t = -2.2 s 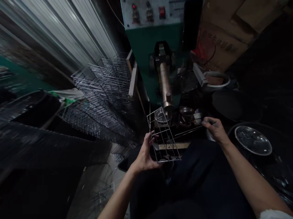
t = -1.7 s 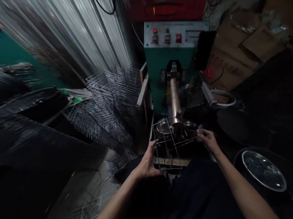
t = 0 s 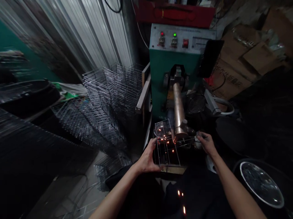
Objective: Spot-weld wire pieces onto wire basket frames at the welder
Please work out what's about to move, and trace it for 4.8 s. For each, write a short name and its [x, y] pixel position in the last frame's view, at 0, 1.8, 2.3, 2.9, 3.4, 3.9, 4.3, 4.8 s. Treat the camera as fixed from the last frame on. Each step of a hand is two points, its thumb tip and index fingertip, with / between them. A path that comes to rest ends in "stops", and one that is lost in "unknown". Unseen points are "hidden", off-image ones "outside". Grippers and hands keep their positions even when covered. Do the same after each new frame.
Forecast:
wire basket frame: [168, 145] [159, 177] [167, 177] [167, 169] [168, 158] [168, 155] [169, 155] [171, 154]
U-shaped wire: [186, 141] hidden [192, 174] [189, 164] [187, 153] stops
U-shaped wire: hidden hidden [241, 163] [189, 153] [186, 145] [187, 143] stops
left hand: [163, 166]/[159, 138] [154, 186]/[152, 160] [159, 213]/[156, 170] [161, 200]/[156, 161] [162, 186]/[159, 152] [162, 180]/[159, 148] [164, 179]/[160, 147] [167, 179]/[162, 146]

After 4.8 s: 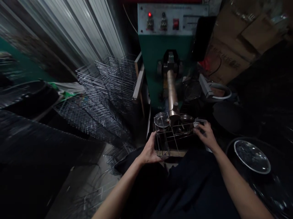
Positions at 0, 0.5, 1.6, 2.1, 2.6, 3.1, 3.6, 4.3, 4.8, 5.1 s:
wire basket frame: [168, 137] [169, 137] [168, 138] [168, 139] [168, 136] [165, 137] [165, 134] [165, 132] stops
U-shaped wire: [182, 134] [183, 135] [185, 133] [186, 135] [189, 135] [181, 133] [179, 130] [179, 128] stops
left hand: [166, 157]/[160, 130] [164, 156]/[159, 128] [163, 156]/[159, 128] [163, 155]/[159, 128] [164, 155]/[160, 129] [162, 155]/[157, 130] [161, 153]/[155, 127] [161, 149]/[156, 124] stops
right hand: [194, 129]/[195, 130] [193, 127]/[194, 130] [197, 130]/[200, 133] [197, 139]/[202, 146] [204, 131]/[206, 135] [187, 127]/[191, 130] [186, 125]/[190, 128] [186, 122]/[190, 126] stops

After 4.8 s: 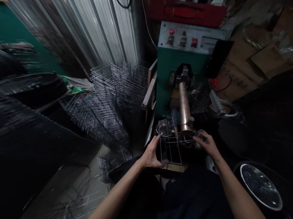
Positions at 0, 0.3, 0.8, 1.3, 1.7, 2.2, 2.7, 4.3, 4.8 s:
wire basket frame: [171, 142] [171, 143] [171, 142] [171, 140] [171, 140] [171, 142] [168, 163] [172, 179] [170, 173]
U-shaped wire: [186, 141] [187, 142] [187, 142] [186, 141] [187, 141] [187, 144] [188, 151] [197, 169] [190, 156]
U-shaped wire: [186, 136] [187, 136] [187, 136] [186, 135] [187, 136] [186, 137] [188, 141] [197, 180] [190, 164]
left hand: [164, 162]/[162, 134] [165, 161]/[162, 133] [165, 161]/[162, 133] [165, 160]/[162, 132] [167, 158]/[163, 131] [166, 162]/[163, 134] [166, 173]/[162, 144] [168, 210]/[166, 177] [164, 202]/[159, 163]
right hand: [194, 137]/[197, 141] [194, 137]/[198, 141] [194, 137]/[198, 141] [193, 135]/[198, 140] [193, 135]/[198, 140] [193, 136]/[198, 141] [197, 141]/[196, 141] [207, 171]/[208, 166] [201, 153]/[203, 157]

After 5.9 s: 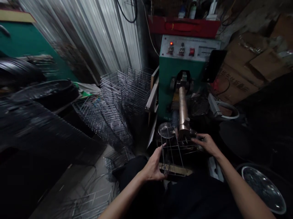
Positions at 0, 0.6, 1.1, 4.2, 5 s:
wire basket frame: [173, 153] [173, 150] [173, 152] [178, 217] [186, 211]
U-shaped wire: [186, 142] [186, 141] [187, 142] [180, 143] [180, 140]
left hand: [167, 174]/[166, 144] [166, 170]/[166, 141] [169, 171]/[166, 143] [168, 143]/[168, 145] [168, 142]/[168, 145]

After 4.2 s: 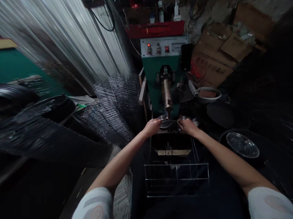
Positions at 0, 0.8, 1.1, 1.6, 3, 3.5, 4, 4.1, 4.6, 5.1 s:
wire basket frame: [176, 169] [181, 165] [181, 168] [182, 170] [171, 169] [167, 152] [165, 140] [164, 138] [158, 136] [154, 134]
U-shaped wire: [170, 122] [170, 120] [170, 120] [169, 120] [197, 123] [190, 125] [185, 127] [184, 127] [172, 126] [167, 125]
U-shaped wire: hidden hidden hidden hidden hidden hidden hidden [185, 135] [173, 133] [167, 131]
short wire piece: hidden hidden hidden hidden hidden hidden hidden [223, 129] [175, 126] [169, 124]
left hand: [161, 124]/[162, 125] [161, 123]/[161, 125] [161, 123]/[162, 125] [161, 123]/[161, 126] [159, 172]/[163, 161] unknown

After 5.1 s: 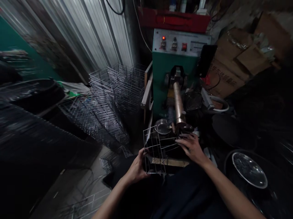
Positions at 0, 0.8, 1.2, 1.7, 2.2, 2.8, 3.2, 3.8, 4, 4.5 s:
wire basket frame: [156, 149] [154, 144] [154, 139] [152, 139] [151, 154] [150, 156] [149, 151] [149, 144] [145, 139] [145, 134]
U-shaped wire: [172, 139] [171, 134] [172, 135] [173, 136] [178, 142] [186, 138] [188, 126] [197, 116] [191, 111] [189, 109]
U-shaped wire: [172, 147] [172, 142] [171, 143] [174, 144] [179, 151] [185, 162] [189, 152] [199, 143] [194, 137] [192, 135]
short wire piece: [176, 139] [176, 136] [177, 134] hidden hidden hidden [189, 130] [197, 120] [191, 115] [191, 112]
short wire piece: hidden hidden hidden hidden hidden [193, 161] [185, 164] [177, 143] [176, 140] [175, 137]
left hand: [151, 171]/[148, 149] [151, 164]/[147, 144] [150, 158]/[147, 138] [153, 160]/[148, 139] [152, 181]/[142, 151] [145, 183]/[149, 180] [150, 200]/[136, 148] [150, 193]/[134, 136] [147, 180]/[131, 133] [145, 173]/[132, 127]
right hand: [180, 143]/[175, 142] [179, 137]/[177, 136] [182, 134]/[181, 134] unknown

